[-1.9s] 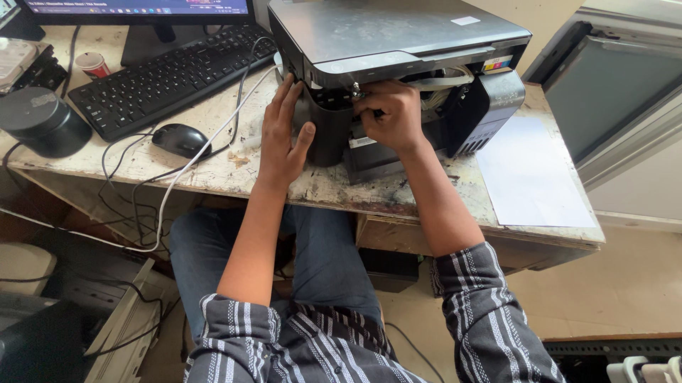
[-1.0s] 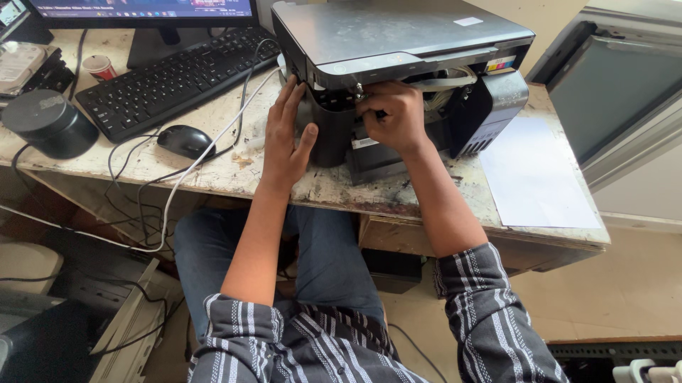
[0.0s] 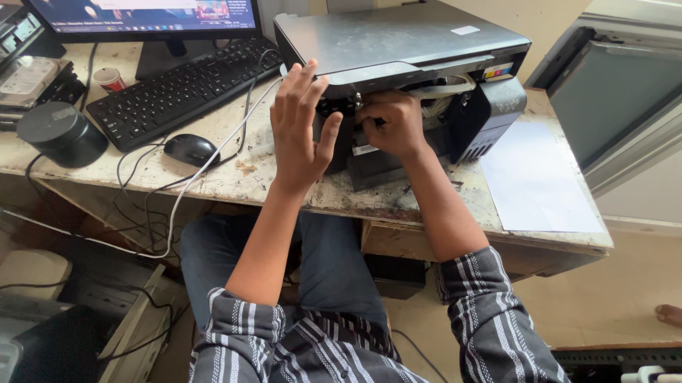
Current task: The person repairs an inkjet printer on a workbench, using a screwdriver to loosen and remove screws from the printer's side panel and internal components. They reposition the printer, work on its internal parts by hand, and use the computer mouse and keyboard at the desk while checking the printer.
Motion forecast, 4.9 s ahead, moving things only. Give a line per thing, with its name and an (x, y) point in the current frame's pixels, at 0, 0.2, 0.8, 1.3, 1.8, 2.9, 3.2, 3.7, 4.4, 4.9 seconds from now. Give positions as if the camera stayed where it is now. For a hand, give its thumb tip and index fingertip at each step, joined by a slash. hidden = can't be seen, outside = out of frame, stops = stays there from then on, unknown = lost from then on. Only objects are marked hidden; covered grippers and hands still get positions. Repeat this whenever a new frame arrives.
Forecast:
green-handled screwdriver: (358, 103) (358, 103) (358, 104) (358, 102) (375, 102) (392, 103) (390, 98) (388, 107) (405, 112) (400, 112)
left hand: (340, 112)/(325, 80) (345, 98)/(336, 78) (341, 100)/(324, 68) (295, 112)/(283, 83) (297, 112)/(293, 91) (297, 110)/(292, 93) (304, 116)/(296, 92) (296, 119)/(293, 94) stops
right hand: (369, 117)/(360, 115) (370, 116)/(359, 115) (370, 118)/(359, 115) (370, 112)/(357, 109) (377, 111)/(372, 108) (386, 107)/(381, 101) (381, 109)/(376, 103) (376, 113)/(371, 107) (394, 110)/(385, 107) (386, 116)/(378, 115)

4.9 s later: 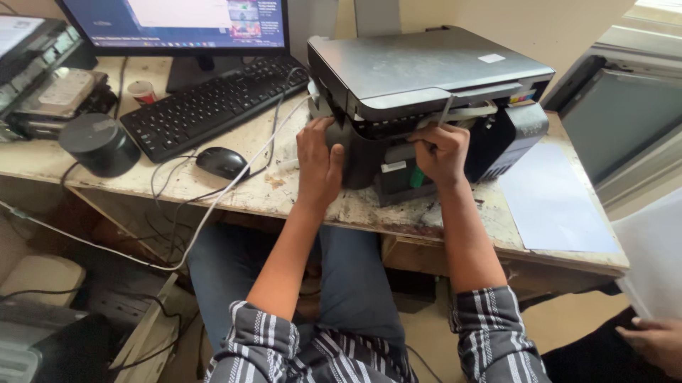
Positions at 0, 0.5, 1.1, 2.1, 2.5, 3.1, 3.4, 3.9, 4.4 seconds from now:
green-handled screwdriver: (435, 135) (433, 135) (432, 137) (341, 160) (332, 162) stops
left hand: (341, 142)/(332, 118) (340, 143)/(332, 118) (339, 143)/(332, 120) (347, 163)/(350, 161) (351, 161)/(331, 175) (345, 157)/(328, 172) stops
right hand: (420, 137)/(413, 136) (419, 141)/(411, 138) (419, 141)/(410, 139) (284, 175)/(298, 160) (170, 205)/(154, 191) (211, 179)/(193, 147) (211, 177)/(197, 146) (210, 174)/(199, 144) (208, 172)/(199, 141)

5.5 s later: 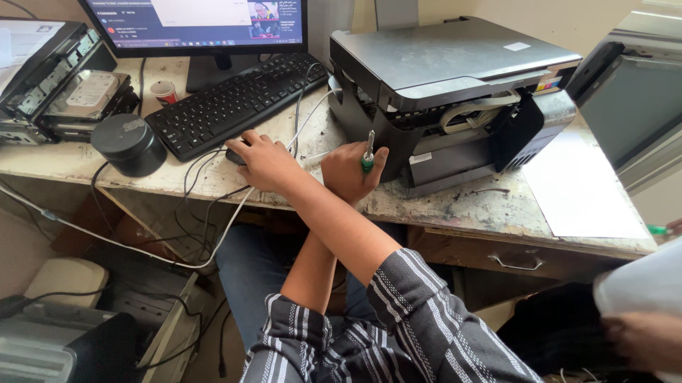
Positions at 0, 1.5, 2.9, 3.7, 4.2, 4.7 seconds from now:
right hand: (243, 171)/(227, 141) (244, 172)/(231, 142) (247, 174)/(232, 139) (250, 171)/(235, 142) (240, 178)/(222, 158) (243, 176)/(226, 154)

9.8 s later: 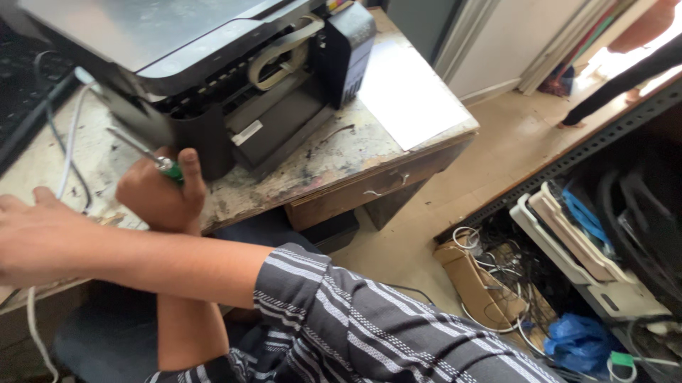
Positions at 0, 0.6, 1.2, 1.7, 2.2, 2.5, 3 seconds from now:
green-handled screwdriver: (159, 162) (156, 158) (154, 151) (154, 148) stops
right hand: (4, 272)/(3, 258) outside stops

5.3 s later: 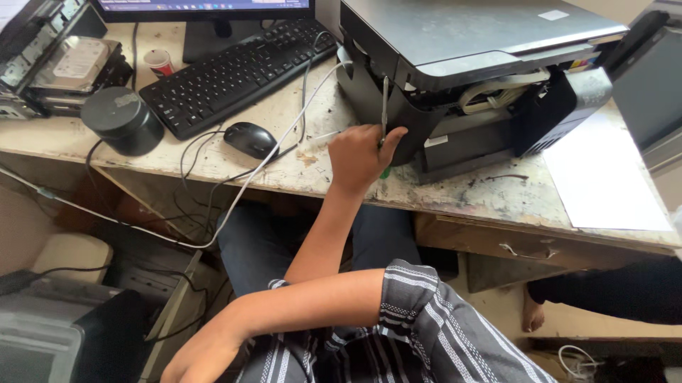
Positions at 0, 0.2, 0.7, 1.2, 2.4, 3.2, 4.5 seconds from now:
green-handled screwdriver: (384, 130) (384, 128) (387, 127) (392, 124) (374, 116) (378, 114) (346, 108)
left hand: (405, 129)/(376, 148) (407, 130)/(376, 144) (408, 131)/(376, 140) (412, 124)/(380, 138) (382, 111)/(373, 120) (382, 112)/(376, 122) (367, 125)/(338, 92)
right hand: outside outside (221, 213)/(217, 201) (517, 81)/(525, 111) (467, 99)/(478, 110) (439, 89)/(445, 69) (460, 97)/(484, 93)

